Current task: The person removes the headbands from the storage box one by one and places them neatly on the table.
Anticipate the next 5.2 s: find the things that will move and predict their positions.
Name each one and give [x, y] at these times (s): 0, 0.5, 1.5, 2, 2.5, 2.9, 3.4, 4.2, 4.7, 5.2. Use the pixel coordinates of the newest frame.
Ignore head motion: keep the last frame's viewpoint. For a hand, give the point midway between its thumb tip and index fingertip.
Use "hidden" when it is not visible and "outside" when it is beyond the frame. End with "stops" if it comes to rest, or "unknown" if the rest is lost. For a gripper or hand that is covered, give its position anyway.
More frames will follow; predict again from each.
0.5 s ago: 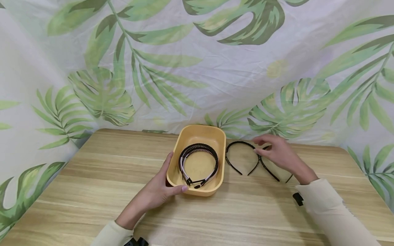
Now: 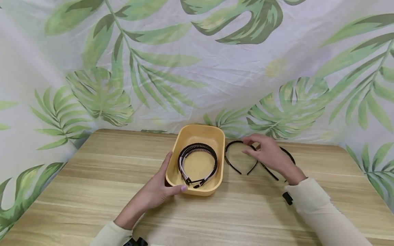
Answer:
right hand: [234, 145] [224, 146] [204, 147] [200, 146] [197, 146] stops

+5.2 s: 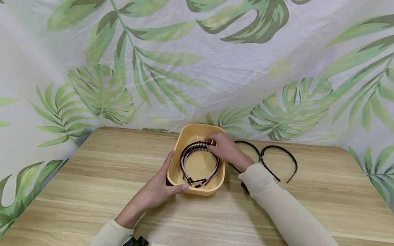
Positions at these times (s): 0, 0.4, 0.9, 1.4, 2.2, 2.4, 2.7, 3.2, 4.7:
black toothed headband: [200, 160] [200, 160] [201, 160] [201, 160] [200, 158] [201, 156] [204, 155] [212, 152] [243, 153]
right hand: [199, 144] [199, 143] [199, 144] [199, 143] [201, 141] [203, 139] [205, 137] [213, 133] [242, 135]

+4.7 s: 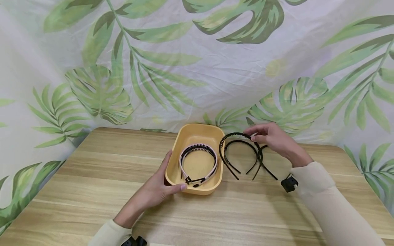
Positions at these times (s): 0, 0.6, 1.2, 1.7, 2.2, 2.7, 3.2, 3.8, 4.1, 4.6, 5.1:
black toothed headband: [240, 152] [259, 158] [273, 161] [280, 162] [291, 163] [299, 165] [307, 166] [313, 166] stops
right hand: [240, 135] [256, 140] [266, 141] [273, 142] [281, 143] [289, 145] [295, 147] [303, 148] [305, 148] [307, 148] [310, 148]

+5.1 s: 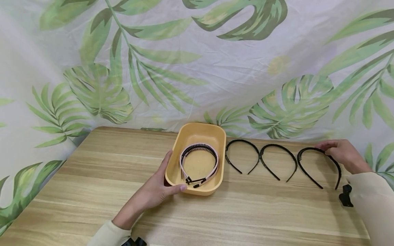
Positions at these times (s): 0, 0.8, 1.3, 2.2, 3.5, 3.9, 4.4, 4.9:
right hand: [314, 148] [316, 149] [316, 149] [315, 150] [300, 145] [290, 144] [275, 144] [261, 142]

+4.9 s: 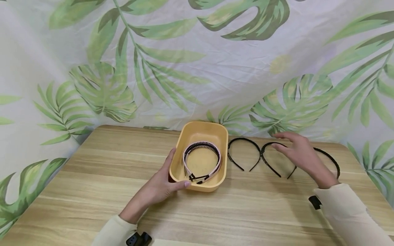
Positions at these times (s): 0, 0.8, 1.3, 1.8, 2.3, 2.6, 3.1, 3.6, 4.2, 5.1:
right hand: [263, 140] [243, 139] [231, 138] [219, 137] [209, 138] [204, 138] [199, 138] stops

